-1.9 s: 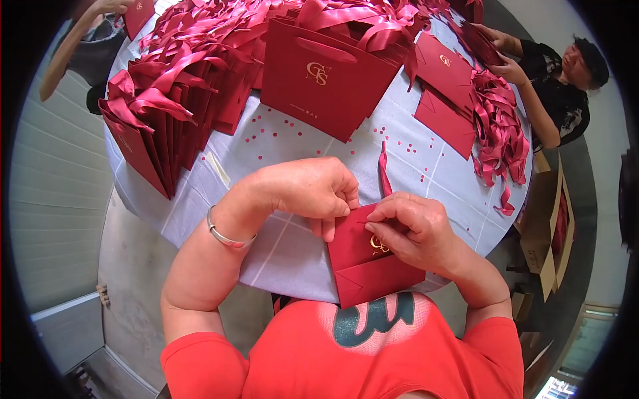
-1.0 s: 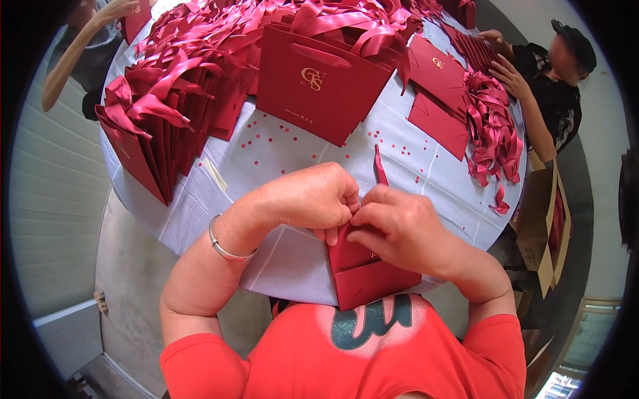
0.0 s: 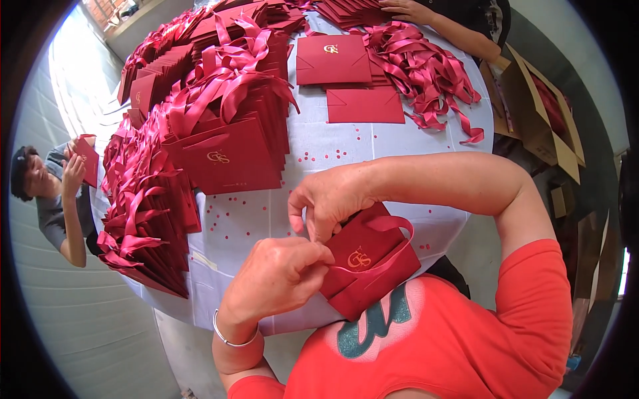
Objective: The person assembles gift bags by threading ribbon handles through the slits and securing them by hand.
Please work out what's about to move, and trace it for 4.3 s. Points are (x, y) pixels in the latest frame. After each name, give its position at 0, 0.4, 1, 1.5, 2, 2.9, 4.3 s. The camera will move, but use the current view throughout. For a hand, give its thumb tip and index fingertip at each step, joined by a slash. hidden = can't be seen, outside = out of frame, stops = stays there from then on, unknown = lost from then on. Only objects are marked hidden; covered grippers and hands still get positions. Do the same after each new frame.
red paper gift bag with gold logo: (363, 261) (365, 262) (322, 282) (325, 280) (324, 280) (323, 279) (362, 249)
pink satin ribbon: (397, 239) (363, 239) (334, 260) (324, 253) (325, 251) (325, 242) (335, 181)
left hand: (318, 268)/(325, 259) (318, 263)/(325, 257) (288, 243)/(296, 231) (298, 275)/(300, 271) (325, 289)/(335, 271) (330, 280)/(330, 261) (301, 260)/(281, 230)
right hand: (322, 249)/(305, 235) (302, 185)/(302, 171) (364, 241)/(363, 238) (343, 186)/(322, 178) (324, 190)/(320, 187) (322, 158)/(323, 154) (420, 115)/(420, 109)

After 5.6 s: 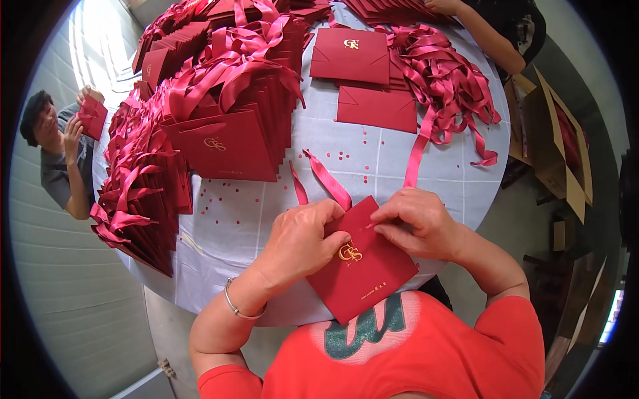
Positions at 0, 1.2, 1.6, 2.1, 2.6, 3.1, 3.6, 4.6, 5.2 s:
pink satin ribbon: (415, 160) (426, 167) (420, 161) (393, 224) (403, 216) (403, 224) (405, 228) (376, 225) (386, 224)
left hand: (345, 235)/(336, 217) (351, 219)/(346, 217) (347, 222)/(343, 217) (355, 228)/(351, 225) (350, 236)/(347, 232) (352, 238)/(349, 232) (359, 238)/(352, 232) (357, 233)/(348, 227) (354, 227)/(343, 226)
right hand: (379, 233)/(380, 225) (374, 227)/(378, 222) (362, 224)/(368, 216) (360, 206)/(370, 204) (353, 219)/(371, 212) (354, 230)/(364, 229) (350, 230)/(359, 227) (316, 148)/(315, 145) (405, 223)/(409, 213)

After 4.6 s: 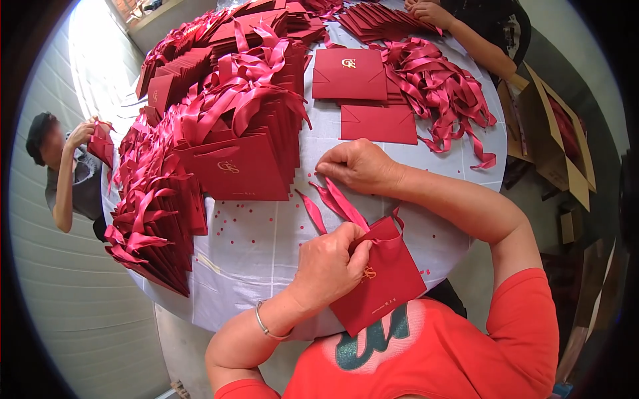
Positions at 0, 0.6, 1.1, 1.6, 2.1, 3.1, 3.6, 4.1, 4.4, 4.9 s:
pink satin ribbon: (384, 235) (394, 233) (396, 218) (375, 215) (377, 215) (377, 213) (375, 215) (374, 216) (389, 198) (407, 234)
left hand: (367, 243)/(358, 238) (363, 238)/(353, 238) (360, 235)/(350, 236) (366, 237)/(354, 236) (367, 237)/(354, 236) (367, 237)/(355, 236) (365, 236)/(354, 234) (362, 235)/(350, 228) (361, 235)/(350, 229) (349, 237)/(352, 230)
right hand: (322, 166)/(321, 163) (411, 230)/(415, 220) (417, 222)/(401, 207) (314, 179)/(328, 174) (315, 177)/(331, 171) (318, 171)/(322, 168) (320, 169)/(329, 166) (361, 199)/(373, 202) (394, 198)/(393, 185) (427, 220)/(414, 205)

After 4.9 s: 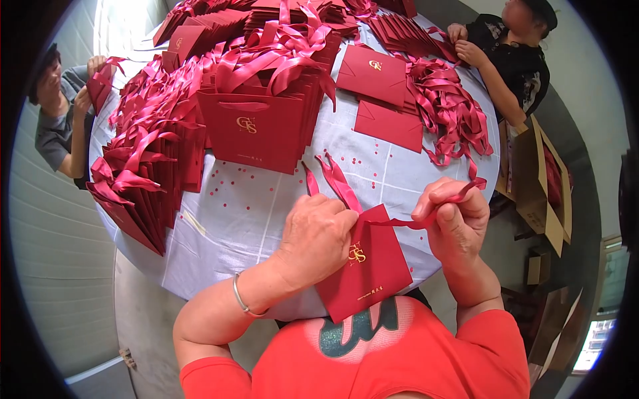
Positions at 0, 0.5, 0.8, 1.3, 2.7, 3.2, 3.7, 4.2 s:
pink satin ribbon: (419, 221) (390, 246) (377, 245) (345, 224) (344, 240) (336, 233) (380, 247) (390, 263)
left hand: (347, 223)/(351, 217) (324, 228)/(344, 224) (317, 228)/(333, 229) (314, 232)/(340, 227) (326, 234)/(329, 236) (326, 233)/(331, 232) (339, 245)/(335, 233) (341, 266)/(343, 254)
right hand: (439, 212)/(431, 196) (387, 204)/(377, 201) (356, 219)/(349, 210) (358, 226)/(352, 218) (349, 242)/(355, 240) (342, 242)/(346, 237) (342, 227)/(347, 226) (339, 251)/(345, 248)

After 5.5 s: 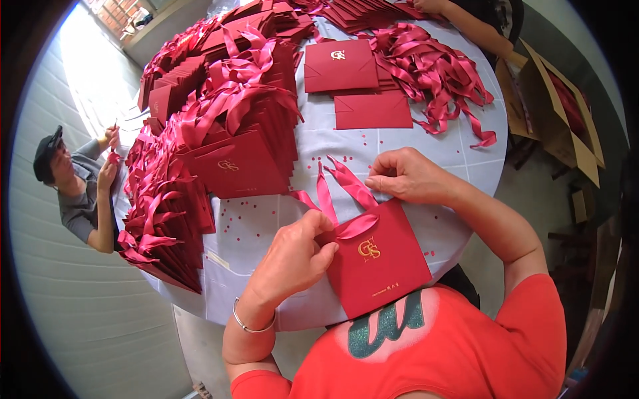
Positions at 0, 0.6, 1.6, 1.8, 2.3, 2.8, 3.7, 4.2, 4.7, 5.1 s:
red paper gift bag with gold logo: (375, 258) (370, 261) (375, 260) (362, 251) (246, 174) (229, 179) stops
pink satin ribbon: (308, 201) (342, 192) (321, 211) (304, 202) hidden hidden hidden hidden hidden hidden
pink satin ribbon: (357, 226) (351, 233) (358, 229) (347, 221) (234, 150) (214, 163) stops
red paper gift bag with gold logo: (340, 66) (340, 66) (340, 66) (340, 66) (340, 66) (340, 66) (337, 64) (352, 132) (346, 237) (345, 259)
left hand: (330, 244)/(324, 228) (327, 223)/(311, 216) (303, 189)/(283, 169) (282, 181)/(264, 164) (168, 183)/(159, 177) (210, 174)/(169, 171) (254, 180)/(179, 165) (309, 208)/(301, 173) (335, 212)/(331, 194) (342, 220)/(331, 216)
right hand: (369, 183)/(375, 184) (363, 203)/(365, 196) (365, 201)/(368, 193) (373, 207)/(377, 191) (286, 141)/(292, 122) (333, 128)/(337, 113) (349, 96)/(347, 65) (373, 167)/(353, 116) (380, 274)/(345, 237) (383, 282)/(347, 248)

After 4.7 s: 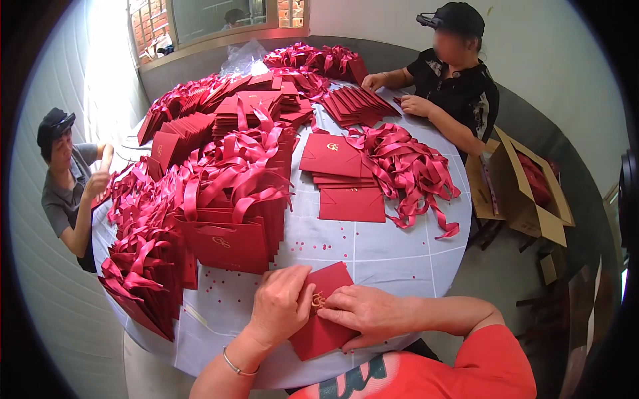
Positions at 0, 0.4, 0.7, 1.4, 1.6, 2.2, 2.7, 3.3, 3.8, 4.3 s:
red paper gift bag with gold logo: (321, 311) (320, 329) (323, 330) (321, 330) (320, 333) (319, 333) (317, 336) (317, 335) (314, 339) (320, 341)
pink satin ribbon: hidden hidden (400, 217) (375, 245) (362, 255) (373, 247) (372, 252) (369, 255) (365, 243) (360, 305)
left hand: (313, 290)/(311, 274) (317, 298)/(307, 293) (314, 299)/(304, 297) (313, 298)/(309, 297) (313, 299)/(314, 297) (316, 300)/(321, 301) (309, 303)/(326, 302) (313, 308)/(328, 301) (312, 307)/(323, 303) (329, 317)/(320, 311)
right hand: (348, 345)/(319, 311) (352, 351)/(321, 320) (394, 204)/(400, 194) (372, 272)/(380, 258) (363, 282)/(363, 277) (355, 296)/(356, 288) (340, 302)/(337, 297) (337, 308)/(337, 303) (327, 307)/(331, 297) (330, 297)/(335, 301)

